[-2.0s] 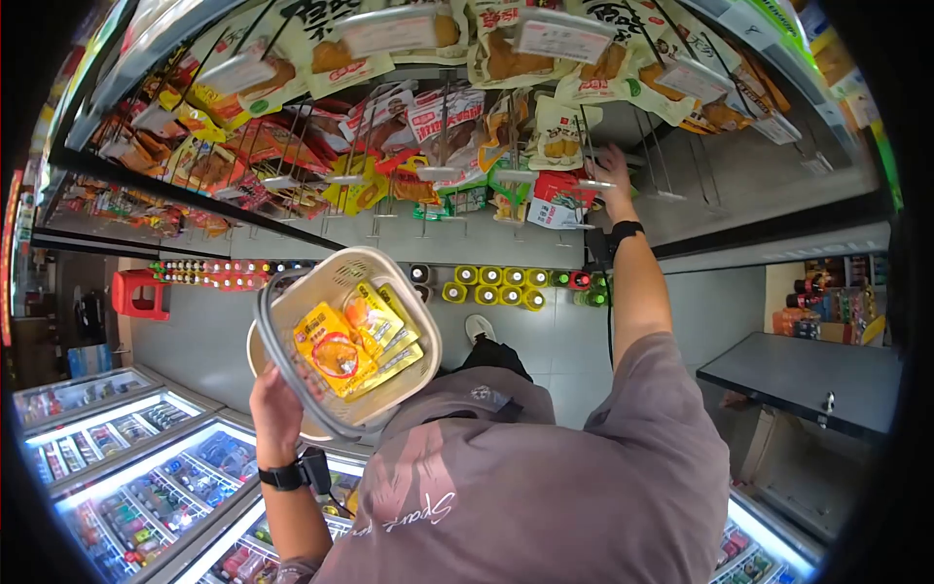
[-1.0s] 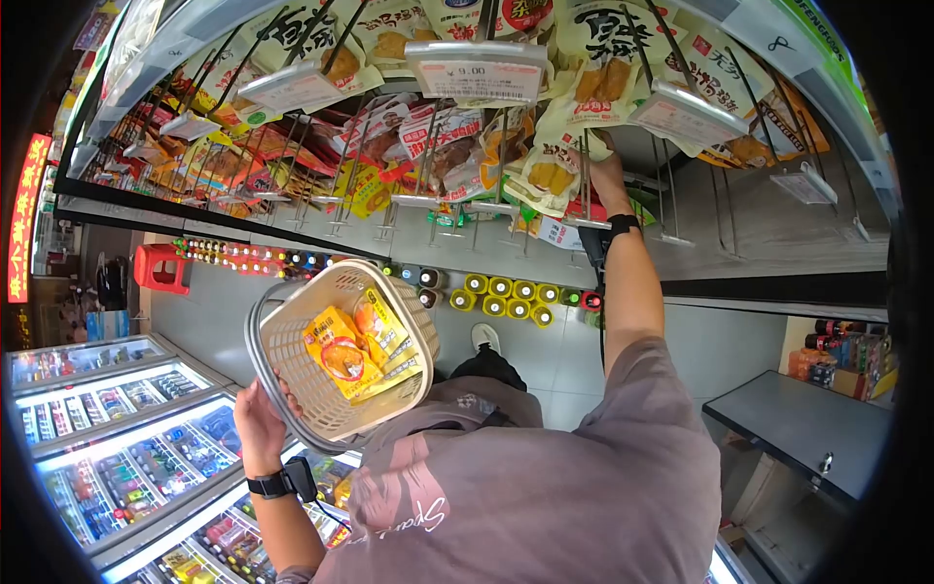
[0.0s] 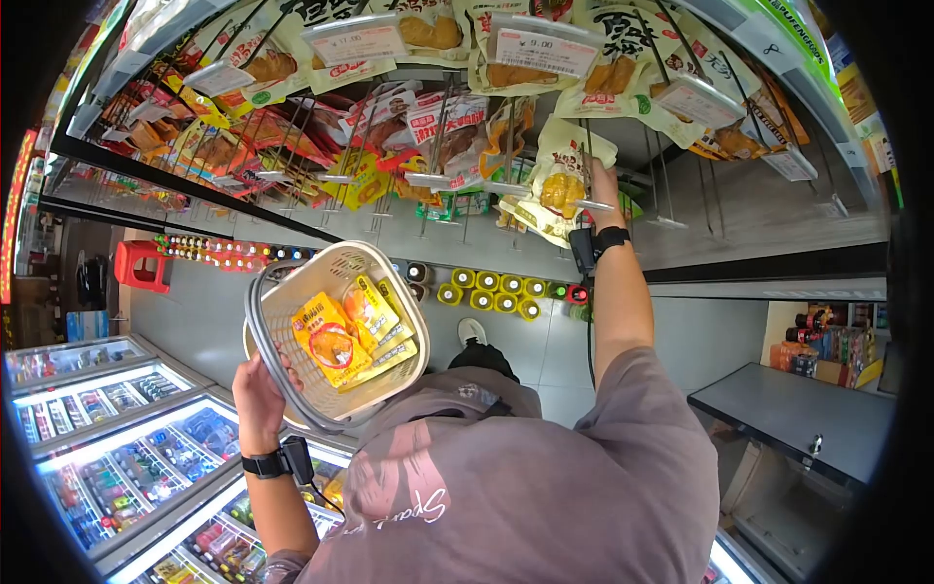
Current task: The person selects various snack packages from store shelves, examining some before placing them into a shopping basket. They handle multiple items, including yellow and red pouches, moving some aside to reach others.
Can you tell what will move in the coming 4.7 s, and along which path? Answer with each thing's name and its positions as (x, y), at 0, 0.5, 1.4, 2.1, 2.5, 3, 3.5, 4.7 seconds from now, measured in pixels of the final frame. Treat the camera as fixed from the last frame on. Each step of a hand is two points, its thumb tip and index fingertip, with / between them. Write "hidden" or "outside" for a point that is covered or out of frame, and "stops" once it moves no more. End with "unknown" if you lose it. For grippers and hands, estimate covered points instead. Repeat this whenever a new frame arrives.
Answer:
beige shopping basket with gray handles: (339, 334) (336, 338) (326, 345) (288, 355) (273, 364) (260, 359) (276, 344) (260, 333)
bunch of cream snack pouches: (559, 184) (559, 221) (556, 246) (438, 335) (350, 329) (281, 352) (288, 335) (272, 328)
bunch of orange snack pouches: (505, 133) (505, 133) (505, 133) (505, 133) (505, 133) (505, 133) (505, 133) (484, 230)
left hand: (254, 355)/(278, 345) (248, 353)/(273, 342) (249, 350)/(273, 339) (255, 349)/(275, 339) (245, 357)/(267, 345) (231, 356)/(253, 347) (204, 362)/(226, 356) (200, 337)/(221, 334)
right hand: (589, 158)/(583, 148) (590, 196)/(588, 185) (590, 225)/(588, 208) (443, 299)/(434, 294) (344, 297)/(347, 296) (368, 320)/(373, 311) (523, 161)/(549, 146) (496, 212)/(509, 191)

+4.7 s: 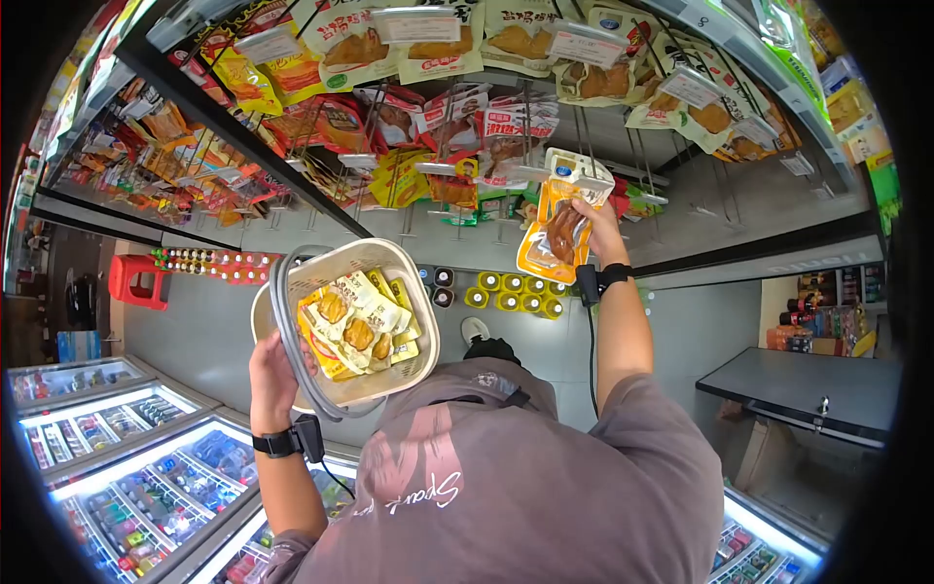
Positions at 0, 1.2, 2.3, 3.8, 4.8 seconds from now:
beige shopping basket with gray handles: (350, 324) (338, 333) (367, 326) (353, 339) (319, 338)
bunch of cream snack pouches: (355, 321) hidden (369, 294) (358, 312) hidden
bunch of orange snack pouches: (562, 219) (363, 326) (380, 322) (366, 339) (342, 342)
bunch of clear meat pouches with red lettering: (515, 142) (515, 142) (517, 141) (510, 217) (446, 349)
left hand: (273, 332)/(297, 329) (284, 324)/(310, 320) (282, 358)/(308, 354) (282, 347)/(305, 343) (287, 323)/(311, 325)
right hand: (575, 203)/(579, 186) (349, 300)/(364, 293) (533, 128)/(536, 121) (542, 185)/(541, 182) (470, 280)/(457, 274)

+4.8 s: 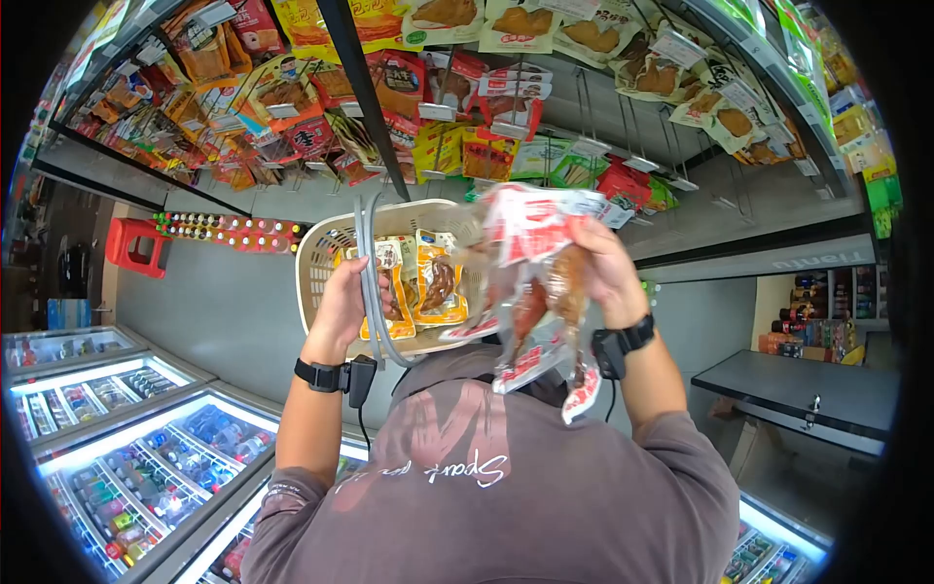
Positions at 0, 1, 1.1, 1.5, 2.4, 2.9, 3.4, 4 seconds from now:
beige shopping basket with gray handles: (391, 277) (348, 300) (343, 299) (353, 281) (331, 259) (321, 255) (302, 261) (290, 254)
bunch of orange snack pouches: (416, 283) (401, 274) (400, 273) (399, 269) (377, 238) (371, 246) (349, 258) hidden
bunch of clear meat pouches with red lettering: (540, 285) (330, 303) (323, 297) (342, 243) (344, 209) (300, 226) (255, 251) (238, 249)
bunch of red snack pouches with white tops: (511, 98) (511, 98) (511, 98) (511, 98) (518, 119) (512, 170) (505, 200) (387, 252)
left hand: (360, 257)/(381, 264) (322, 288)/(344, 287) (315, 287)/(337, 286) (279, 288)/(300, 289) (240, 276)/(266, 279) (247, 254)/(269, 259) (247, 243)/(266, 251) (258, 226)/(280, 236)
right hand: (568, 221)/(551, 216) (406, 330)/(387, 312) (416, 318)/(403, 301) (541, 161)/(547, 154) (540, 98)/(541, 100) (540, 137)/(541, 139) (539, 163)/(539, 159) (406, 186)/(406, 176)

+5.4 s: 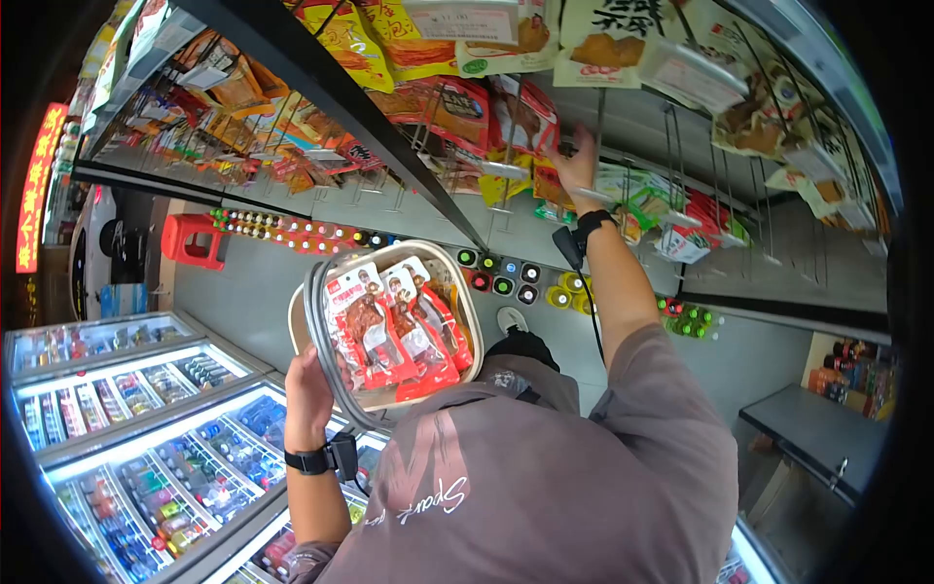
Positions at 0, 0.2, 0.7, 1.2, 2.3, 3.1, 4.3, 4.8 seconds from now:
beige shopping basket with gray handles: (391, 327) (379, 335) (367, 339) (334, 342) (275, 354) (180, 357) (124, 271) (128, 239)
bunch of red snack pouches with white tops: (394, 327) (384, 336) (369, 342) (349, 344) (291, 388) (199, 356) hidden hidden
red and white chicken leg pouches: (525, 118) (520, 115) (503, 174) (490, 238) (337, 341) (187, 348) (128, 272) (132, 236)
left hand: (309, 349)/(334, 345) (303, 366)/(326, 361) (292, 360)/(315, 356) (286, 332)/(310, 336) (247, 336)/(272, 339) (163, 358)/(176, 358) (113, 279)/(119, 277) (116, 240)/(121, 241)
right hand: (549, 145)/(573, 129) (542, 112)/(551, 104) (539, 147)/(541, 156) (531, 203)/(532, 193) (303, 308)/(306, 288) (203, 322)/(202, 318) (237, 247)/(241, 251) (182, 220)/(186, 222)

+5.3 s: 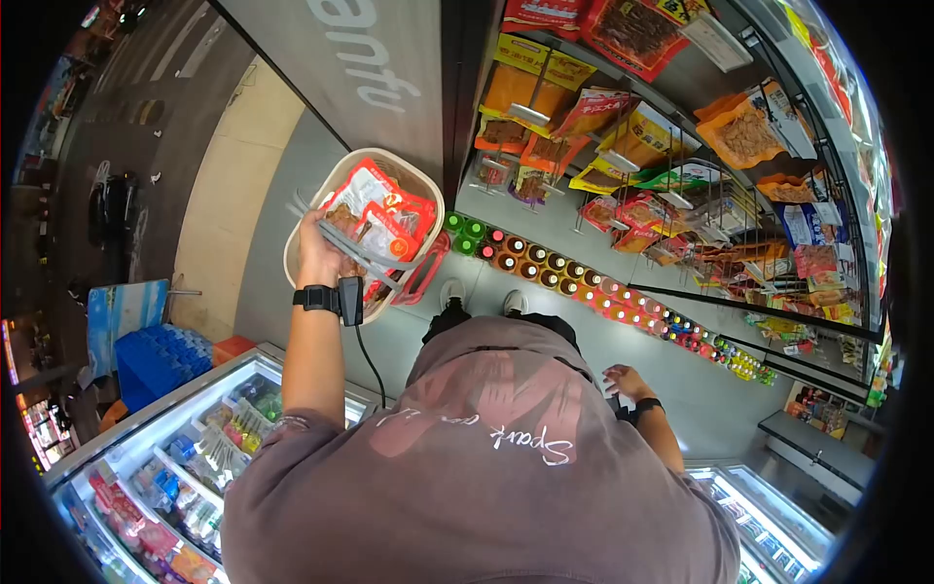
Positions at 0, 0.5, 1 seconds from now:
left hand: (320, 209)/(335, 218) (320, 222)/(329, 220) (318, 229)/(324, 228)
right hand: (609, 375)/(605, 376) (601, 325)/(598, 323) (593, 313)/(592, 314)

